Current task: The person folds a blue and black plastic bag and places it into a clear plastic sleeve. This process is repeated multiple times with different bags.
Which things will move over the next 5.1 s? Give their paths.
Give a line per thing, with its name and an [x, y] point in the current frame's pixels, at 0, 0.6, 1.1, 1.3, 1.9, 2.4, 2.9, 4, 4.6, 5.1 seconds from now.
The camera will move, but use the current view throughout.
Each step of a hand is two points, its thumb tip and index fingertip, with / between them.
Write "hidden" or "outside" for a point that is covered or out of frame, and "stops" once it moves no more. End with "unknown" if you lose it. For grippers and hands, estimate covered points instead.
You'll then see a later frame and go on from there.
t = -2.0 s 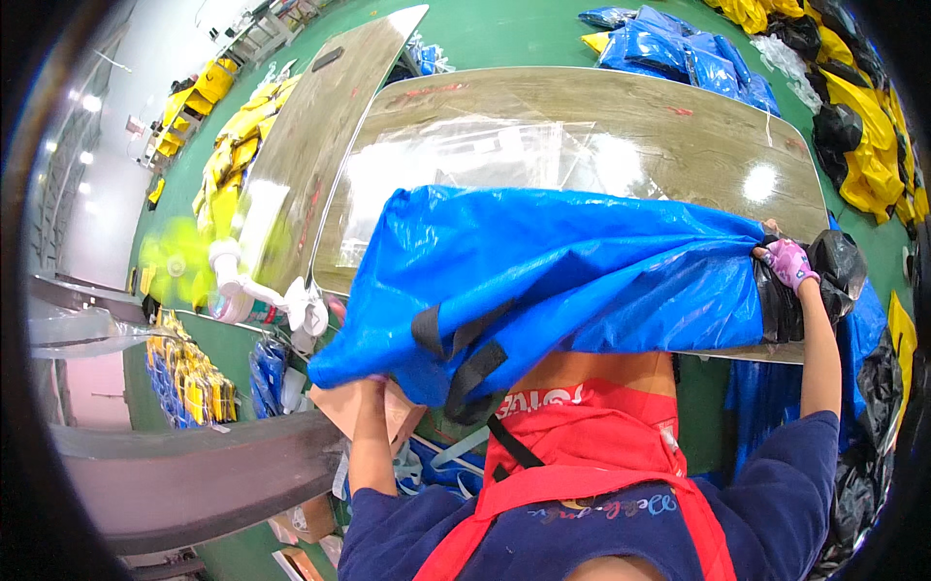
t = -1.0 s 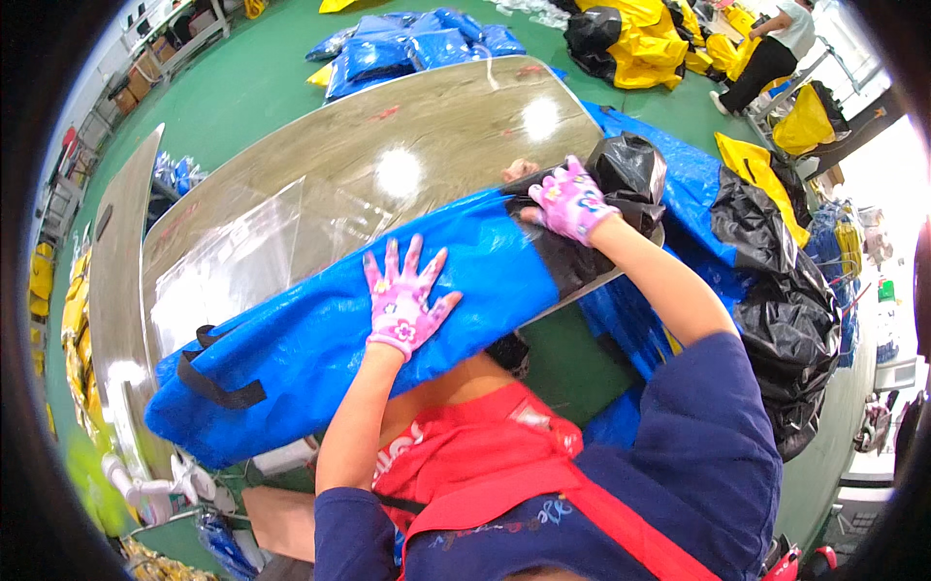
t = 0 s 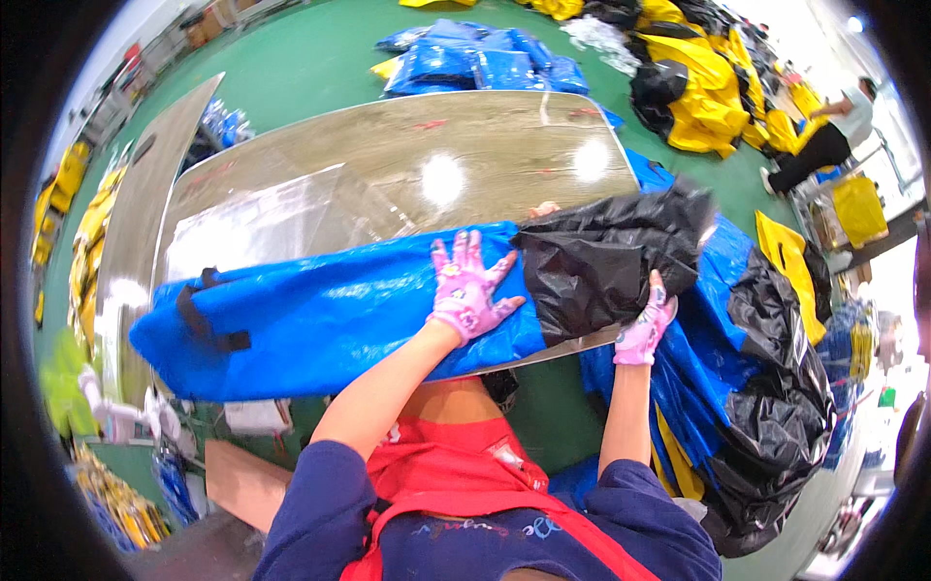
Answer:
blue and black plastic bag: [429, 302] [302, 337] [313, 324] [300, 325] [407, 294] [397, 307] [438, 351] [559, 381] [474, 358] [497, 363]
clear plastic sleeve: hidden hidden hidden hidden hidden hidden hidden hidden [286, 276] [343, 240]
left hand: [520, 299]/[512, 250] [161, 368]/[144, 373] [176, 346]/[198, 345] [149, 361]/[167, 351] [454, 269]/[460, 232] [469, 249]/[482, 218] [473, 256]/[474, 234] [526, 233]/[524, 218] [220, 208]/[216, 206] [359, 316]/[366, 292]
right hand: [654, 278]/[661, 268] [394, 387]/[374, 321] [294, 337]/[294, 292] [294, 343]/[289, 305] [326, 357]/[319, 323] [477, 304]/[469, 274] [504, 369]/[496, 351] [599, 433]/[598, 420] [535, 393]/[531, 377] [557, 395]/[552, 384]

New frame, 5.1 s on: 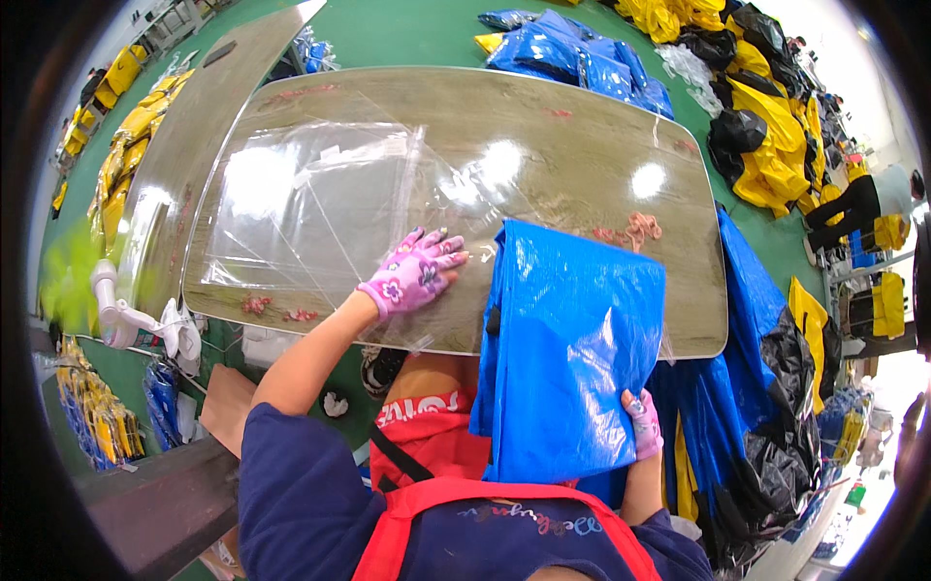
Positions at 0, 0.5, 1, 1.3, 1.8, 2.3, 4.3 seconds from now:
blue and black plastic bag: [570, 352] [524, 369] [459, 386] [468, 384] [459, 382] [474, 380] [496, 395]
clear plastic sleeve: [451, 196] [448, 209] [469, 217] [500, 205] [496, 208] [491, 207] [503, 322]
left hand: [450, 276]/[460, 253] [437, 263]/[453, 246] [435, 331]/[445, 284] [430, 332]/[442, 286] [411, 335]/[420, 292] [425, 334]/[421, 287] [443, 352]/[430, 332]
right hand: [622, 393]/[613, 382] [582, 394]/[573, 382] [536, 272]/[532, 270] [551, 313]/[541, 292] [545, 350]/[549, 351] [528, 291]/[530, 295] [563, 339]/[569, 316]

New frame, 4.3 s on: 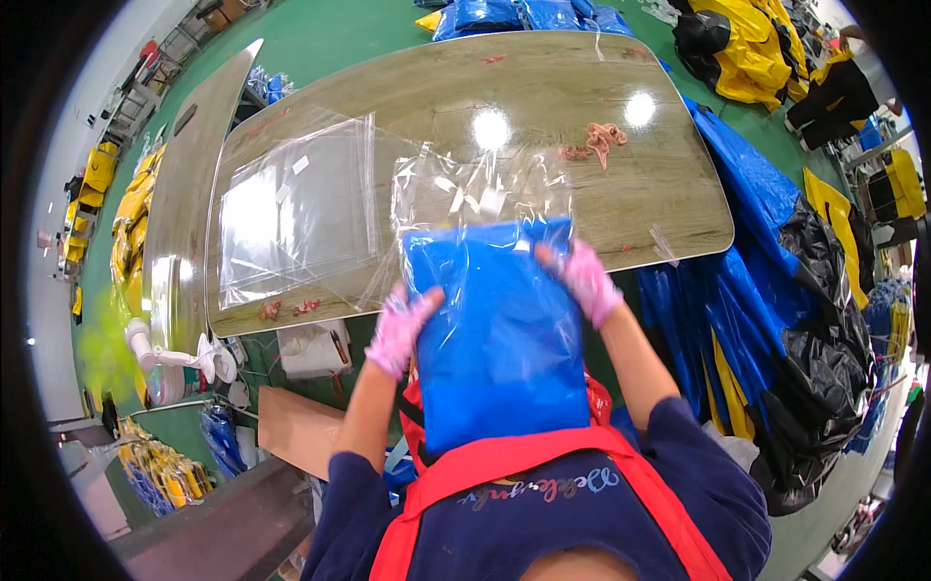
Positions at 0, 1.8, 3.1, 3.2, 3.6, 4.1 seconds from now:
blue and black plastic bag: [498, 334] [554, 144] [479, 297] [496, 287] [495, 316] [485, 303]
clear plastic sleeve: [486, 261] [544, 142] [487, 221] [495, 252] [493, 300] [481, 286]
left hand: [434, 303]/[427, 291] [555, 266]/[554, 199] [107, 171]/[194, 149] [288, 108]/[332, 130] [395, 198]/[416, 206] [399, 197]/[414, 194]
right hand: [544, 261]/[554, 242] [624, 173]/[673, 126] [825, 96]/[840, 61] [681, 73]/[678, 65] [456, 239]/[466, 219] [444, 155]/[449, 153]

